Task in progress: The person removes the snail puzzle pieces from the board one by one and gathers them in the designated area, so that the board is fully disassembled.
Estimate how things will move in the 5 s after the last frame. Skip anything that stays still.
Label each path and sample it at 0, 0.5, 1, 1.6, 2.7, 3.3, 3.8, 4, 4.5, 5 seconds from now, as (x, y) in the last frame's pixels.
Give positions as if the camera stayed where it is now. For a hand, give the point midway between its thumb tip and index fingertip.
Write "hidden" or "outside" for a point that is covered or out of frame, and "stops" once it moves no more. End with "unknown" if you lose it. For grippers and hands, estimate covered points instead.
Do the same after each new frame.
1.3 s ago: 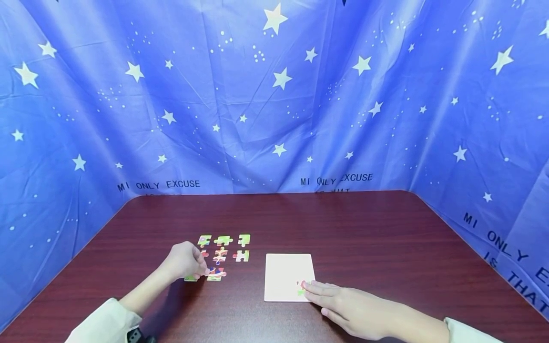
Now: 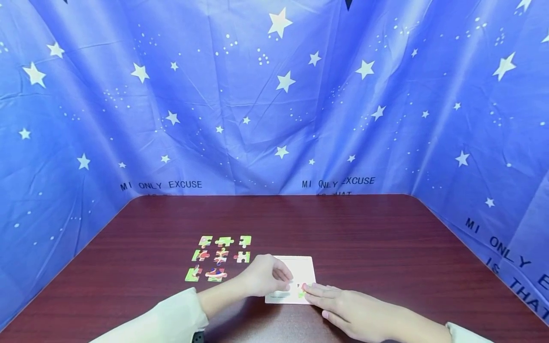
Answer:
green and pink jigsaw puzzle piece: (304, 291) (304, 291) (302, 291) (304, 291) (300, 288) (268, 278) (243, 271) (237, 269) (239, 277) (239, 275)
left hand: (293, 288) (302, 288) (302, 287) (302, 286) (302, 283) (270, 273) (244, 268) stops

